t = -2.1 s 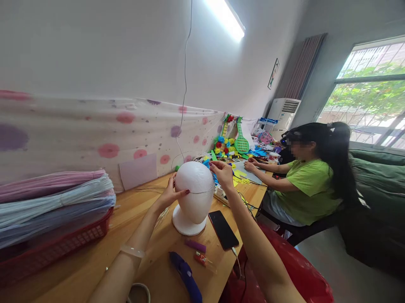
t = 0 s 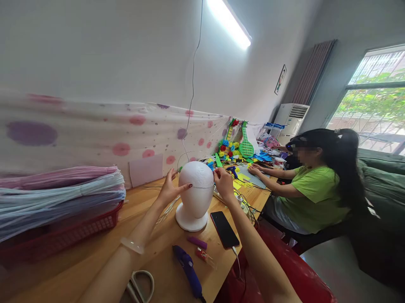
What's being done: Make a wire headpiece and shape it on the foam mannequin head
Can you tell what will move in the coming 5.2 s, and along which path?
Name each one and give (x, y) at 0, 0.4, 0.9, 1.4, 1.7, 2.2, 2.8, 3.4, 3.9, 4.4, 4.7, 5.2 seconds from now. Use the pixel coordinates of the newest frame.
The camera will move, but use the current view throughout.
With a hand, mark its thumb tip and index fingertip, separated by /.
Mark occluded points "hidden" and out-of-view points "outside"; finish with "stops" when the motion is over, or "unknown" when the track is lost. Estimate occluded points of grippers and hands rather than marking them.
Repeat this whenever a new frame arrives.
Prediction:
white foam mannequin head: (195, 194) (195, 194) (195, 194) (195, 194) (195, 194) (196, 194) (140, 213) outside outside outside outside outside
thin silver wire headpiece: (200, 188) (200, 186) (200, 186) (200, 188) (199, 189) (199, 188) (144, 208) outside outside outside outside outside
left hand: (182, 184)/(165, 168) (181, 179)/(170, 168) (182, 179)/(171, 169) (181, 180)/(170, 169) (182, 181)/(171, 169) (181, 181)/(171, 170) (94, 204)/(103, 174) unknown
right hand: (204, 173)/(201, 174) (203, 172)/(202, 173) (202, 173)/(202, 171) (201, 172)/(202, 172) (202, 173)/(201, 174) (205, 176)/(200, 175) (164, 185)/(160, 182) (49, 284)/(51, 271) (71, 268)/(86, 254) (69, 267)/(84, 258) (68, 265)/(82, 258) (65, 258)/(79, 247)

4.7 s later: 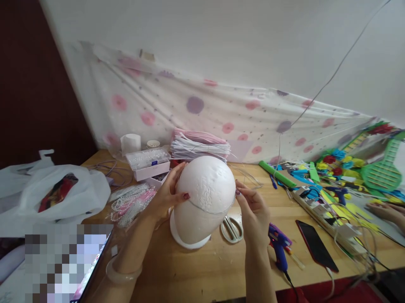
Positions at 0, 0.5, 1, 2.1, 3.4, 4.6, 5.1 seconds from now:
white foam mannequin head: (202, 199) (204, 200) (214, 198) (215, 203) stops
thin silver wire headpiece: (208, 211) (210, 207) (220, 204) (223, 216) (221, 212) (222, 209) (227, 214)
left hand: (181, 193)/(177, 163) (179, 188)/(178, 163) (191, 192)/(186, 164) (203, 206)/(189, 166) (203, 202)/(188, 159) (203, 201)/(190, 166) (206, 204)/(189, 164)
right hand: (226, 192)/(227, 193) (229, 187)/(228, 186) (238, 183)/(236, 180) (238, 184)/(231, 180) (237, 183)/(227, 176) (237, 185)/(228, 179) (240, 188)/(231, 180)

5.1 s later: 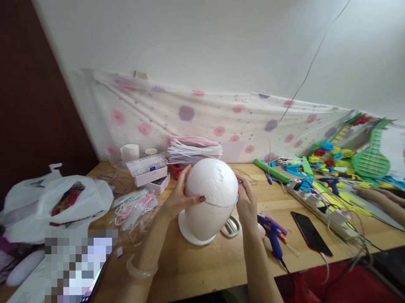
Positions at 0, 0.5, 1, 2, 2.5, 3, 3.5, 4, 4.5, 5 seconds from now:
white foam mannequin head: (209, 199) (205, 195) (204, 196) (202, 194) (200, 194) stops
thin silver wire headpiece: (217, 205) (214, 200) (213, 201) (203, 198) (200, 201) stops
left hand: (195, 196)/(181, 165) (190, 195)/(175, 167) (189, 194)/(175, 169) (181, 168)/(170, 161) (180, 179)/(166, 167) (193, 194)/(170, 168) (193, 194)/(173, 172) (193, 188)/(170, 163) (179, 171)/(175, 162) (171, 167)/(172, 163)
right hand: (227, 181)/(220, 176) (221, 180)/(215, 175) (220, 180)/(216, 174) (218, 165)/(209, 165) (219, 173)/(209, 172) (217, 179)/(212, 173) (214, 185)/(208, 181) (216, 172)/(210, 167) (204, 171)/(199, 168) (204, 174)/(202, 169)

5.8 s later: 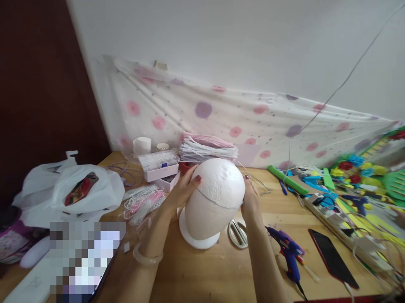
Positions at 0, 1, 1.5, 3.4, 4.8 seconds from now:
white foam mannequin head: (212, 199) (213, 194) (221, 204) (212, 209) (212, 209)
thin silver wire headpiece: (216, 204) (219, 206) (229, 212) (211, 221) (239, 227)
left hand: (190, 176)/(191, 165) (197, 182)/(188, 164) (206, 196)/(177, 177) (175, 165)/(179, 164) (208, 221)/(214, 188)
right hand: (232, 175)/(222, 175) (235, 182)/(228, 178) (237, 203)/(240, 188) (251, 222)/(248, 208) (244, 214)/(241, 215)

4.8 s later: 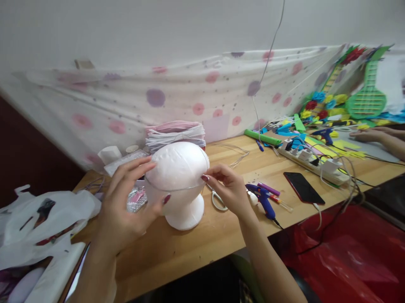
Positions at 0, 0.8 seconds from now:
thin silver wire headpiece: (178, 189) (191, 183)
left hand: (154, 195)/(146, 164) (197, 197)/(197, 152)
right hand: (193, 177)/(194, 179) (188, 159)/(189, 162)

